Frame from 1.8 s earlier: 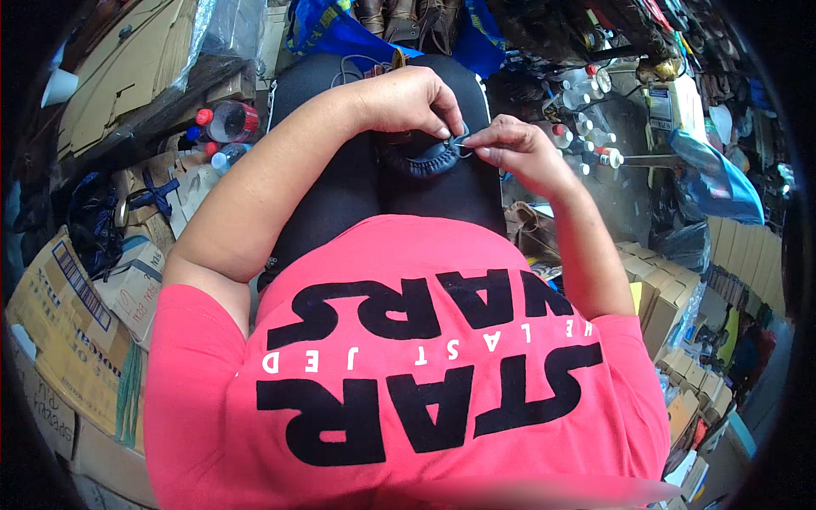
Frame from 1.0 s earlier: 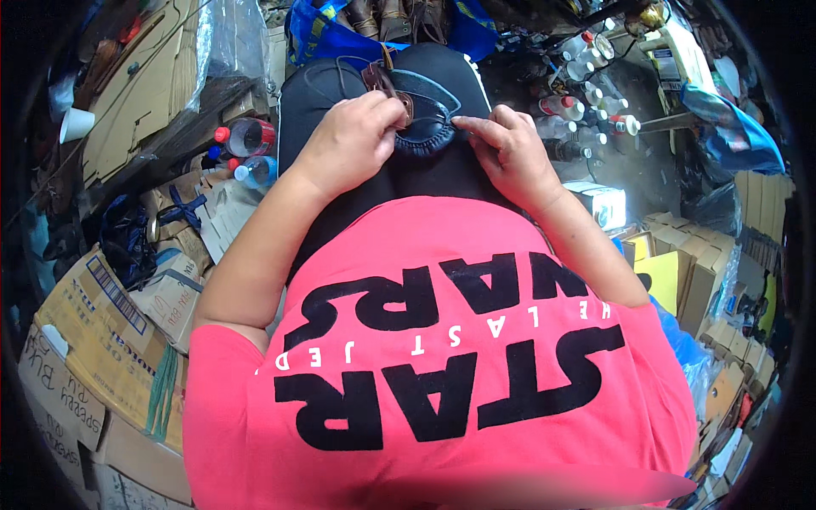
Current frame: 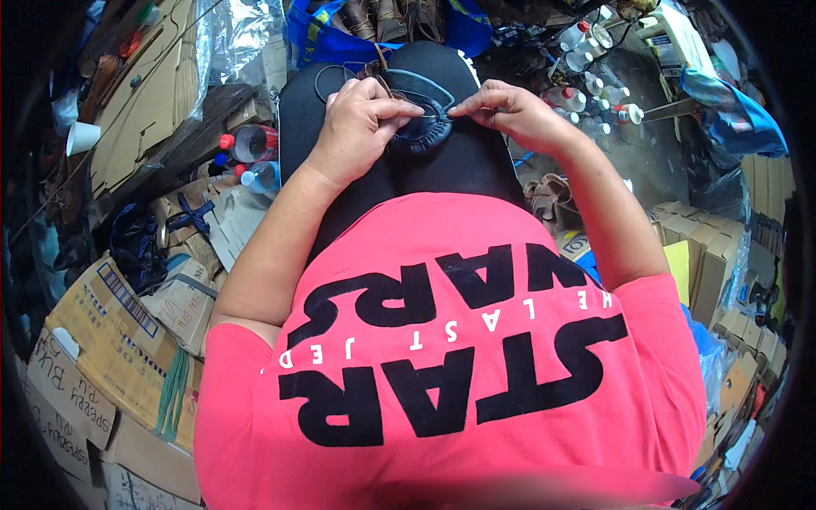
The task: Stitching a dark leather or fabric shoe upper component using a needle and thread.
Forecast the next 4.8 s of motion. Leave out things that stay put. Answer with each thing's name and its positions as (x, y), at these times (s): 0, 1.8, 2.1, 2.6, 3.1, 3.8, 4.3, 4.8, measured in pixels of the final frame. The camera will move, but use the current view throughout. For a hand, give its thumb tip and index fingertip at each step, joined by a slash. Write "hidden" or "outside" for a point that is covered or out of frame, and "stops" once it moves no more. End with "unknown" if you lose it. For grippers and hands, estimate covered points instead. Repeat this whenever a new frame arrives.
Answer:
dark leather shoe upper: (418, 112) (424, 107) (426, 108) (423, 108) (429, 101) (402, 104) stops
dark thread with needles: (433, 112) (444, 117) (435, 115) (460, 108) (473, 87) (423, 123) (421, 117) (418, 109)
left hand: (401, 119)/(417, 111) (423, 121)/(416, 110) (426, 120)/(425, 112) (416, 116)/(413, 113) (428, 116)/(428, 111) (316, 154)/(324, 146) (404, 125)/(422, 147) (72, 197)/(66, 204)
right hand: (481, 121)/(453, 112) (457, 122)/(444, 109) (444, 118)/(449, 114) (480, 126)/(485, 120) (503, 65)/(504, 56) (512, 112)/(513, 111) (467, 39)/(451, 60) (647, 161)/(650, 154)

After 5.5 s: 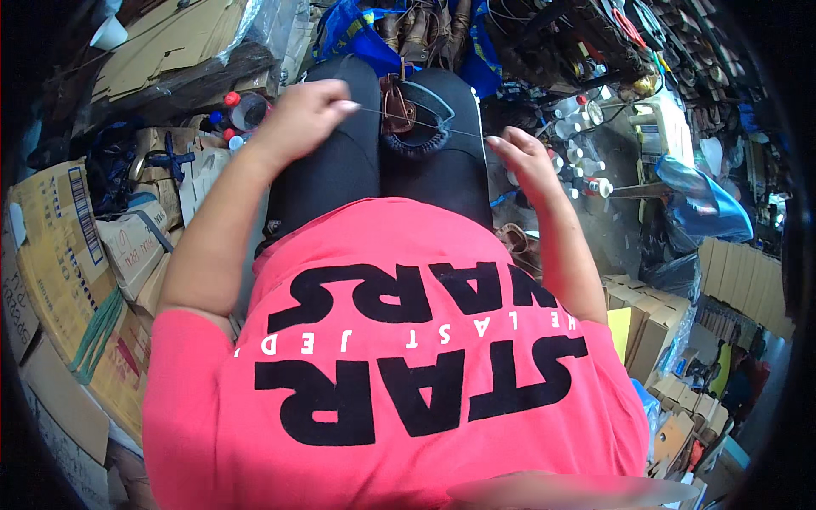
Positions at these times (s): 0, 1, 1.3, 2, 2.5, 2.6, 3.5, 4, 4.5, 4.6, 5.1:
dark leather shoe upper: (413, 115) (424, 132) (423, 131) (414, 137) (414, 143) (413, 143) (413, 121) stops
dark thread with needles: (431, 125) (450, 131) (447, 139) (442, 142) (438, 146) (437, 141) (447, 143) (450, 125) (444, 139) (446, 141) (439, 136)
left hand: (356, 110)/(342, 113) (437, 131)/(439, 127) (432, 136)/(441, 135) (423, 142)/(442, 141) (417, 143)/(439, 136) (422, 139)/(439, 131) (391, 131)/(397, 110) (408, 61)/(430, 88) (398, 60)/(385, 86) (391, 60)/(377, 86) (304, 99)/(312, 87)
right hand: (486, 142)/(497, 158) (466, 135)/(460, 127) (455, 149)/(452, 140) (465, 153)/(453, 148) (459, 150)/(447, 148) (459, 149)/(449, 147) (456, 149)/(457, 136) (522, 96)/(502, 104) (529, 116)/(522, 148) (532, 119)/(525, 152) (540, 167)/(542, 147)

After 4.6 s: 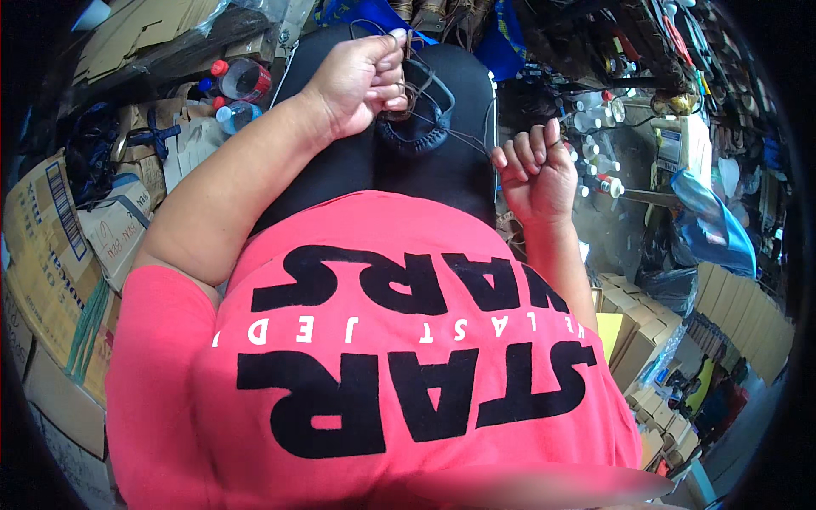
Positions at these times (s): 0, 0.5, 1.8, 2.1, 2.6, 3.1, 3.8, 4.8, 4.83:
dark leather shoe upper: (418, 112) (418, 112) (448, 74) (443, 74) (457, 85) (434, 89) (435, 117) (423, 111) (424, 111)
dark thread with needles: (454, 134) (447, 124) (340, 121) (354, 112) (396, 108) (406, 149) (460, 137) (449, 122) (450, 122)
left hand: (398, 32)/(377, 63) (287, 79)/(299, 61) (383, 29)/(370, 11) (385, 44)/(372, 22) (411, 83)/(424, 50) (417, 149)/(417, 126) (451, 115)/(453, 99) (439, 103)/(459, 105) (439, 103)/(459, 105)
right hand: (556, 120)/(544, 157) (555, 167)/(560, 144) (464, 123)/(463, 136) (461, 127)/(459, 140) (463, 125)/(461, 139) (455, 108)/(464, 107) (467, 155)/(485, 162) (475, 142)/(469, 130) (473, 141)/(467, 130)

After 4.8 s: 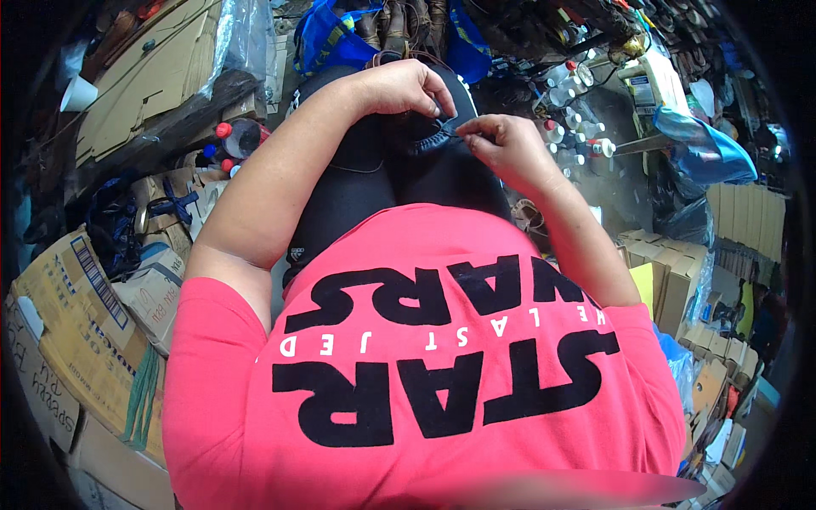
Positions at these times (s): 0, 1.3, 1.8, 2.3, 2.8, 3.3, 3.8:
dark leather shoe upper: (426, 125) (423, 126) (419, 107) (423, 111) (423, 113) (425, 114) (434, 115)
dark thread with needles: (449, 130) (446, 124) (429, 137) (432, 127) (439, 130) stops
left hand: (435, 116)/(451, 113) (432, 126)/(444, 118) (395, 136)/(405, 132) (402, 123)/(418, 120) (414, 122)/(423, 120) (416, 128)/(420, 115) (428, 128)/(427, 121)
right hand: (473, 141)/(465, 132) (460, 137)/(453, 128) (467, 151)/(453, 135) (481, 142)/(453, 129) (466, 138)/(450, 128) (457, 140)/(446, 124) (448, 137)/(451, 134)

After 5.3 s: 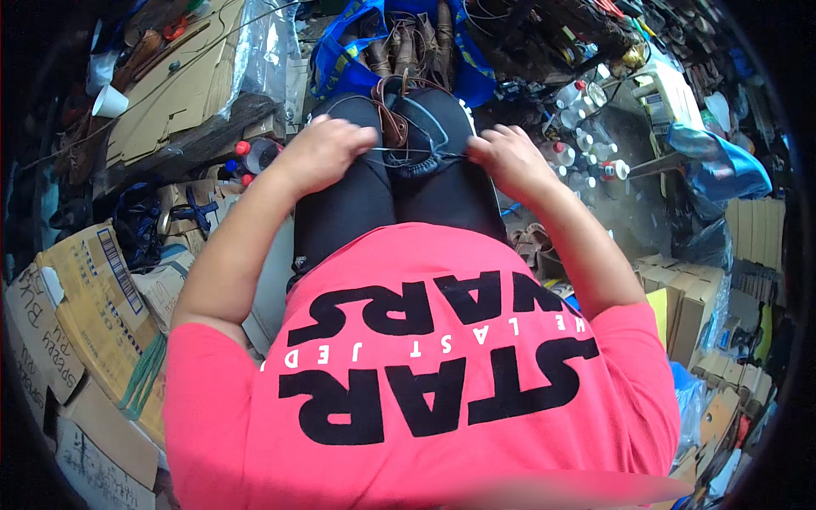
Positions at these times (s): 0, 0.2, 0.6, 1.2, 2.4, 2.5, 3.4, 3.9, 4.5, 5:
dark leather shoe upper: (411, 130) (411, 130) (411, 130) (411, 130) (411, 130) (411, 130) (411, 130) (441, 124) (415, 139) (415, 139)
dark thread with needles: (428, 152) (424, 143) (433, 150) (446, 149) (473, 140) (477, 139) (438, 134) (383, 145) (430, 150) (440, 148)
left hand: (354, 148)/(359, 148) (245, 139)/(245, 139) (251, 55)/(273, 60) (251, 55)/(276, 70) (447, 140)/(446, 124) (453, 143)/(452, 127) (403, 146)/(385, 143) (223, 145)/(207, 147) (194, 190)/(183, 193) (240, 175)/(240, 141)
right hand: (479, 161)/(475, 155) (521, 155)/(520, 157) (536, 124)/(534, 119) (481, 147)/(482, 139) (498, 138)/(500, 131) (497, 139)/(499, 132) (510, 88)/(494, 104) (471, 162)/(483, 167) (517, 155)/(524, 159) (598, 206)/(596, 183)

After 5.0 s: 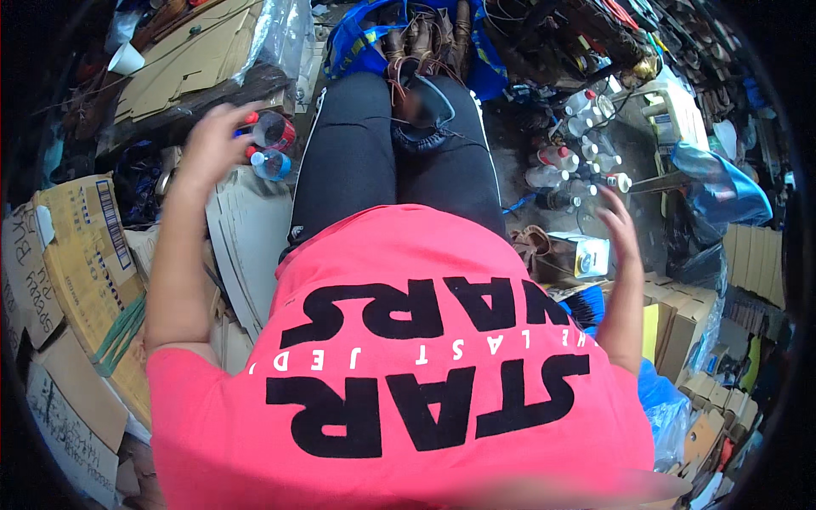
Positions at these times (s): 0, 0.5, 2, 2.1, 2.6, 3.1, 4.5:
dark thread with needles: (446, 134) (427, 129) (489, 134) (502, 145) (463, 133) (450, 131) (442, 135)
left hand: (245, 143)/(248, 109) (326, 119)/(316, 128) (457, 122)/(459, 104) (472, 125)/(475, 106) (436, 129)/(433, 124) (438, 129)/(437, 127) (425, 133)/(443, 133)
right hand: (598, 211)/(598, 188) (477, 144)/(486, 155) (514, 141)/(510, 136) (523, 146)/(522, 139) (506, 139)/(491, 125) (469, 132)/(465, 125) (457, 151)/(450, 141)

